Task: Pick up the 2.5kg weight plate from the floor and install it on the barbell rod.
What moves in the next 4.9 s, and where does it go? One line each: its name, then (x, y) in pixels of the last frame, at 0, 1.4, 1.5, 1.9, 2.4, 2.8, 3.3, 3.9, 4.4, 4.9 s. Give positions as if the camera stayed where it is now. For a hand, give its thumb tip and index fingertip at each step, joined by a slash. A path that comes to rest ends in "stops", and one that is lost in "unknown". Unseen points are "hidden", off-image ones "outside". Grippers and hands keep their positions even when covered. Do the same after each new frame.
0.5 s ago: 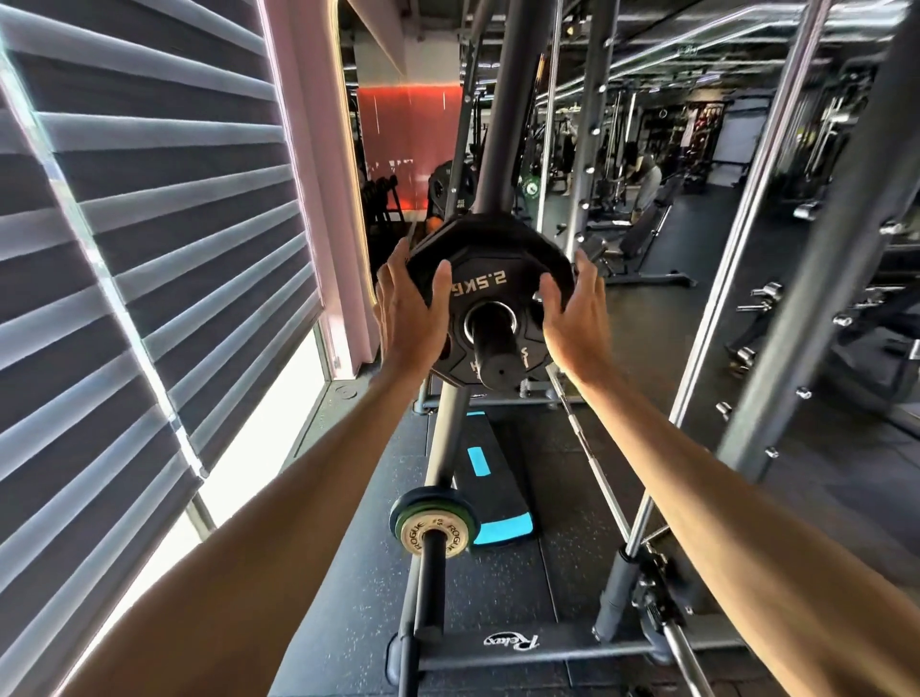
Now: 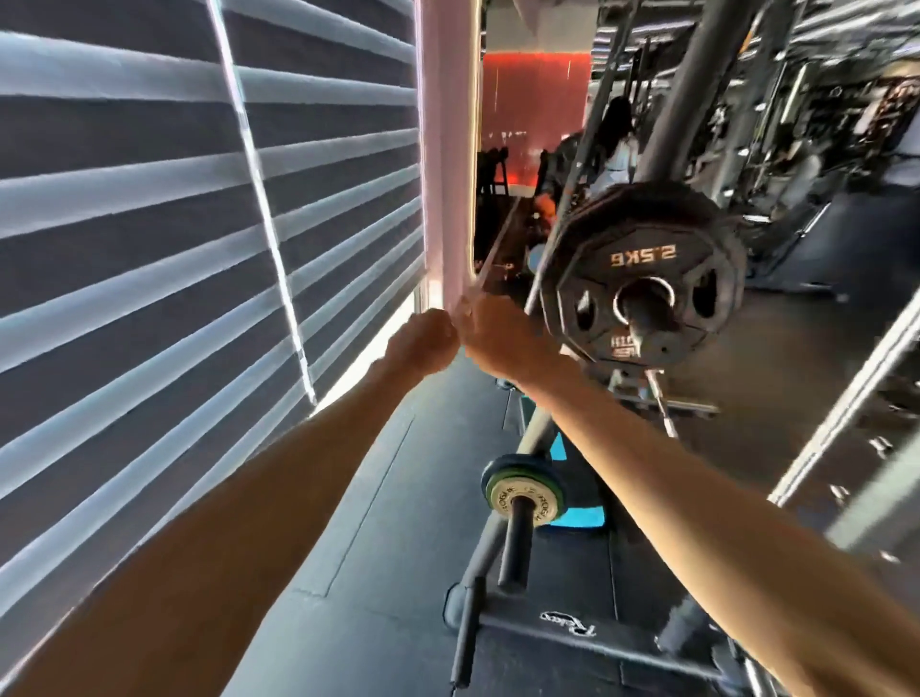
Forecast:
left hand: (451, 331)/(451, 335) (390, 351)/(389, 357) (399, 340)/(397, 347) (427, 288)/(428, 294) (463, 266)/(462, 271) (484, 257)/(484, 262) (528, 245)/(527, 250) (554, 245)/(554, 254) stops
right hand: (464, 309)/(467, 313) (404, 367)/(404, 374) (408, 357)/(410, 363) (434, 300)/(437, 307) (466, 279)/(466, 284) (489, 263)/(489, 268) (512, 256)/(513, 260) (535, 250)/(535, 259) stops

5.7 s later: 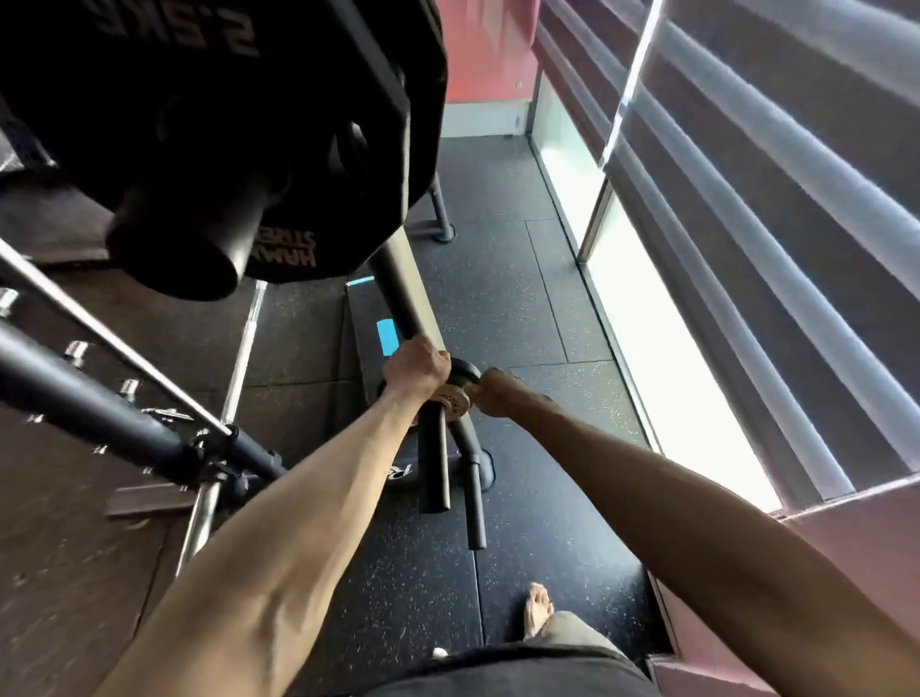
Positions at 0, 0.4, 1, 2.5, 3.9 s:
black 2.5kg weight plate: (230, 129) (230, 129) (230, 129) (267, 140) (273, 122)
larger black Hammer weight plate: (420, 101) (420, 101) (420, 101) (251, 25) (262, 20)
left hand: (441, 350)/(422, 354) (579, 150)/(580, 165) outside outside outside
right hand: (468, 392)/(478, 401) (569, 206)/(570, 217) outside outside outside

